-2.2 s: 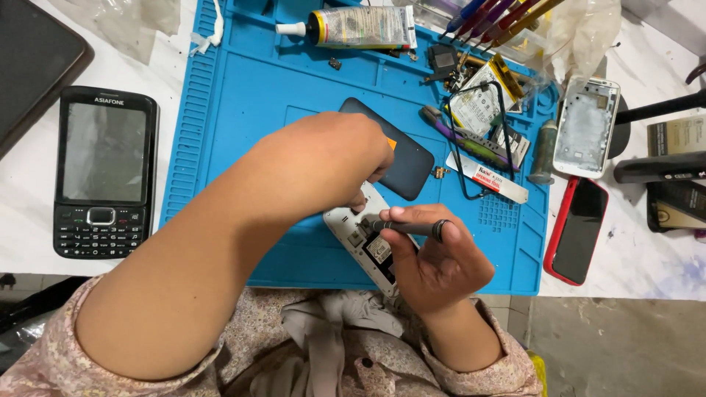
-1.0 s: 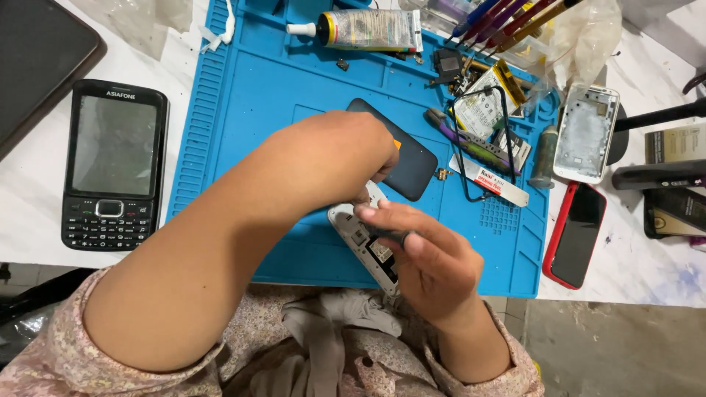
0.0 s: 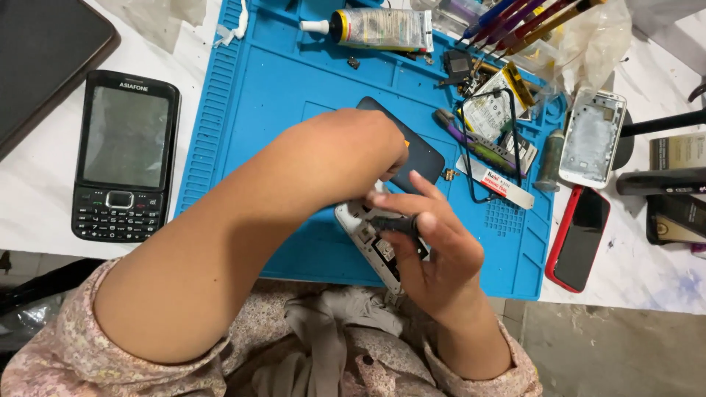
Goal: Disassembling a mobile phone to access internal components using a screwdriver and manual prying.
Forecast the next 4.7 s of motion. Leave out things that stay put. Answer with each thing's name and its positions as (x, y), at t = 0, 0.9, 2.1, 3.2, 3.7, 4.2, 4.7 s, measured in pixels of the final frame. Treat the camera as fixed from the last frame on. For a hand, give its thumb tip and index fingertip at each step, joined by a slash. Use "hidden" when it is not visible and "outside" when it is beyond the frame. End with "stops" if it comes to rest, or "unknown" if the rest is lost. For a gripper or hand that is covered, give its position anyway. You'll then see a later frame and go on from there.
white phone body: (375, 237) (370, 223) (378, 237) (405, 237) (426, 227) (426, 227) (420, 239)
gray precision screwdriver: (395, 224) (385, 263) (477, 197) (465, 189) stops
dark blue back cover with orange sticker: (406, 149) (406, 149) (406, 149) (389, 153) (466, 174) (485, 205) (424, 213)
left hand: (367, 200)/(368, 181) (367, 199)/(366, 181) (368, 187)/(361, 182) (360, 184)/(381, 126) (449, 157)/(441, 163) (445, 71)/(451, 97) (393, 192)/(408, 181)
right hand: (379, 230)/(423, 216) (363, 258)/(401, 268) (463, 205)/(491, 172) (419, 278)/(427, 244) (474, 244)/(553, 195) (534, 226)/(562, 202) (465, 230)/(477, 213)

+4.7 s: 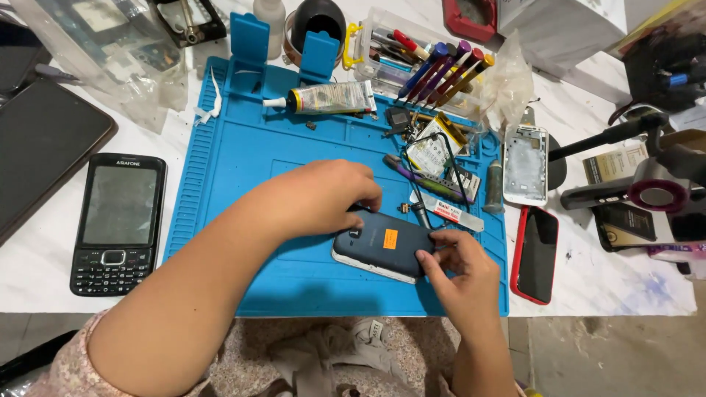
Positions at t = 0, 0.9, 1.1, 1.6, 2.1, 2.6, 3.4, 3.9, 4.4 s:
white phone body: (377, 262) (378, 254) (378, 253) (380, 255) (373, 260) (358, 255) (376, 257) (387, 258) (402, 252)
dark blue back cover with orange sticker: (384, 241) (378, 247) (379, 246) (379, 248) (374, 251) (361, 248) (378, 248) (383, 251) (394, 239)
left hand: (355, 226)/(367, 216) (342, 224)/(350, 218) (342, 226)/(350, 218) (341, 225)/(349, 221) (330, 215)/(345, 223) (348, 232)/(354, 218) (332, 246)/(353, 222) (328, 244)/(352, 231) (349, 265)/(379, 222)
right hand: (423, 254)/(432, 239) (386, 280)/(402, 240) (385, 284)/(402, 240) (386, 288)/(398, 243) (391, 284)/(365, 237) (356, 270)/(362, 245) (379, 275)/(383, 235) (404, 283)/(405, 237) (414, 274)/(419, 246)

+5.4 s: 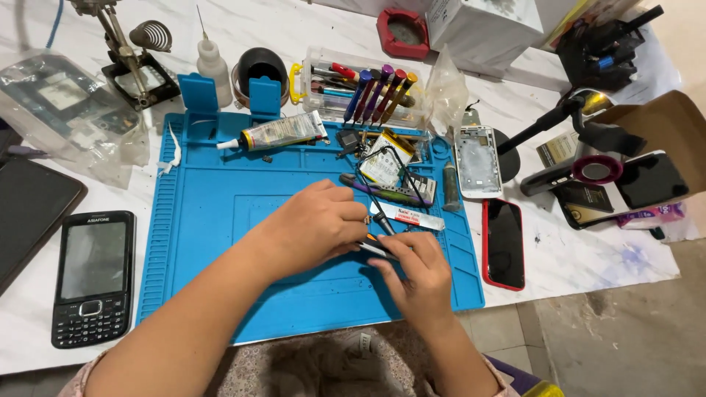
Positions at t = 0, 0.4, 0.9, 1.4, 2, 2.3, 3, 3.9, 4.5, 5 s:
white phone body: (372, 247) (368, 240) (371, 255) (383, 248) (400, 267) (405, 277) (386, 282) (395, 243) (327, 198) (306, 170)
dark blue back cover with orange sticker: (371, 239) (369, 237) (372, 252) (383, 242) (403, 263) (406, 272) (390, 280) (396, 247) (350, 254) (349, 244)
left hand: (362, 240)/(353, 236) (356, 248)/(352, 227) (375, 252)/(367, 252) (372, 259)/(370, 241) (392, 263)/(388, 255) (399, 262)/(381, 264) (360, 261)/(365, 255) (389, 242)/(396, 263) (324, 163)/(349, 176) (282, 137)/(330, 154)
right hand: (374, 254)/(381, 240) (380, 252)/(384, 243) (373, 260)/(380, 253) (403, 257)/(402, 246) (391, 273)/(399, 257) (396, 278)/(403, 270) (385, 318)/(399, 279) (378, 254)/(418, 240) (380, 256)/(409, 246) (423, 237)/(413, 226)

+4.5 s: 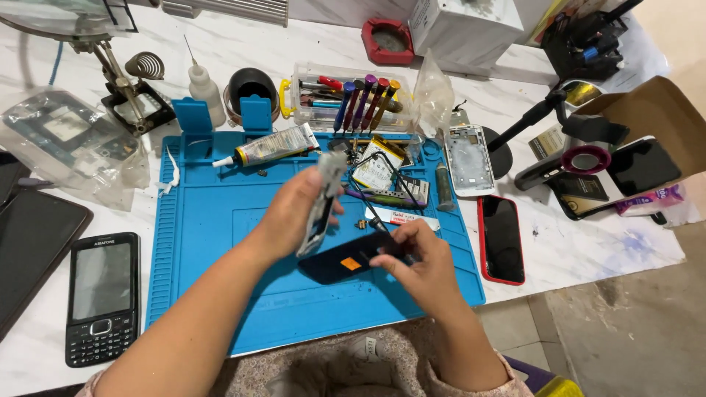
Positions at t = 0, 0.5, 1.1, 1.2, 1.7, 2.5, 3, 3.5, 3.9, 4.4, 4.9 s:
white phone body: (321, 206) (299, 181) (307, 186) (306, 187) (306, 182) (334, 210) (337, 213) (339, 213) (351, 207) (348, 203) (297, 170)
thin dark blue phone bezel frame: (385, 192) (386, 192) (408, 195) (407, 186) (423, 158) (333, 213) (337, 215) (338, 215) (355, 211) (359, 208) (347, 182)
flat metal opening tool with red and white label: (402, 218) (402, 218) (397, 208) (397, 202) (405, 183) stops
left hand: (315, 173)/(341, 184) (272, 151)/(321, 164) (292, 156)/(329, 169) (293, 157)/(328, 168) (279, 147)/(334, 160) (328, 178)/(360, 195) (328, 238)/(359, 199) (329, 238)/(370, 196) (327, 223)/(370, 190) (328, 202)/(365, 166) (308, 190)/(315, 137)
right hand: (377, 259)/(404, 248) (419, 238)/(408, 228) (423, 213)/(419, 215) (449, 198)/(441, 202) (515, 122)/(512, 117) (347, 153)/(336, 151) (350, 159)/(346, 160) (374, 151)/(353, 162) (393, 182)/(367, 189) (382, 191)/(372, 180) (388, 140)/(391, 140)

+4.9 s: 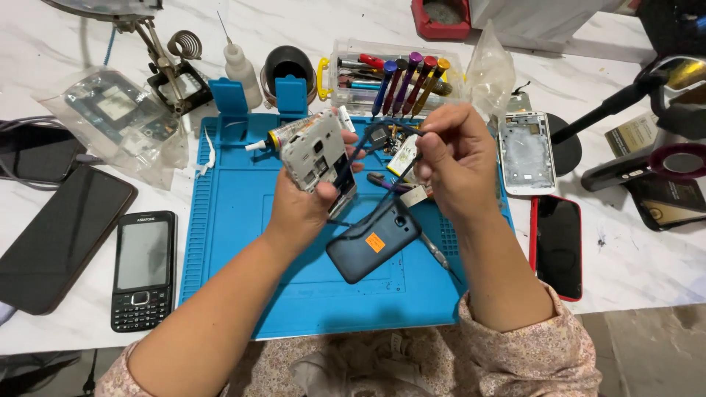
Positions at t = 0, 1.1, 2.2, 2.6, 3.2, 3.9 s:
white phone body: (320, 163) (299, 157) (309, 160) (342, 189) (362, 206) (366, 215)
thin dark blue phone bezel frame: (377, 176) (318, 158) (318, 161) (346, 194) (366, 209) (370, 218)
left hand: (328, 188)/(343, 127) (328, 164)/(299, 112) (331, 172)/(310, 109) (365, 192)/(367, 160) (379, 217)/(387, 195) (386, 224)/(391, 205)
right hand: (427, 132)/(430, 132) (324, 212)/(343, 142) (321, 214)/(331, 154) (393, 195)/(403, 155) (390, 200)/(385, 188) (380, 217)/(379, 203)

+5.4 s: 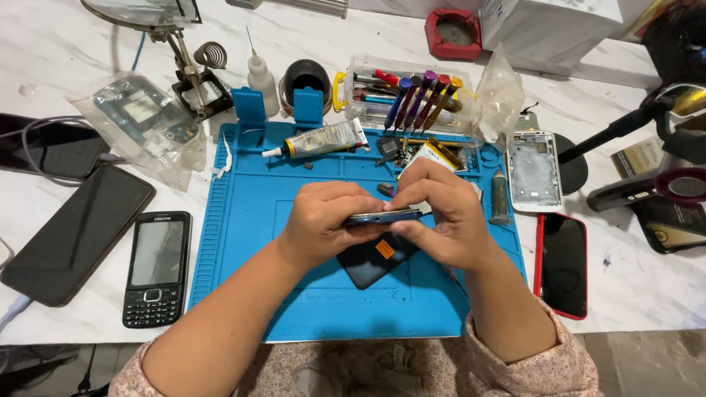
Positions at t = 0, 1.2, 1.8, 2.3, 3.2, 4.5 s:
white phone body: (382, 217) (384, 236) (374, 210) (363, 218) (361, 210) (373, 218)
thin dark blue phone bezel frame: (383, 221) (384, 240) (375, 208) (363, 218) (361, 210) (374, 216)
left hand: (396, 223)/(388, 208) (399, 242)/(387, 229) (343, 198)/(372, 204) (333, 164)/(359, 200) (367, 187)/(362, 198) (371, 227)/(375, 213)
right hand: (391, 225)/(388, 206) (395, 252)/(400, 235) (393, 214)/(391, 195) (388, 189)/(385, 176) (393, 187)/(378, 184) (422, 192)/(399, 191)

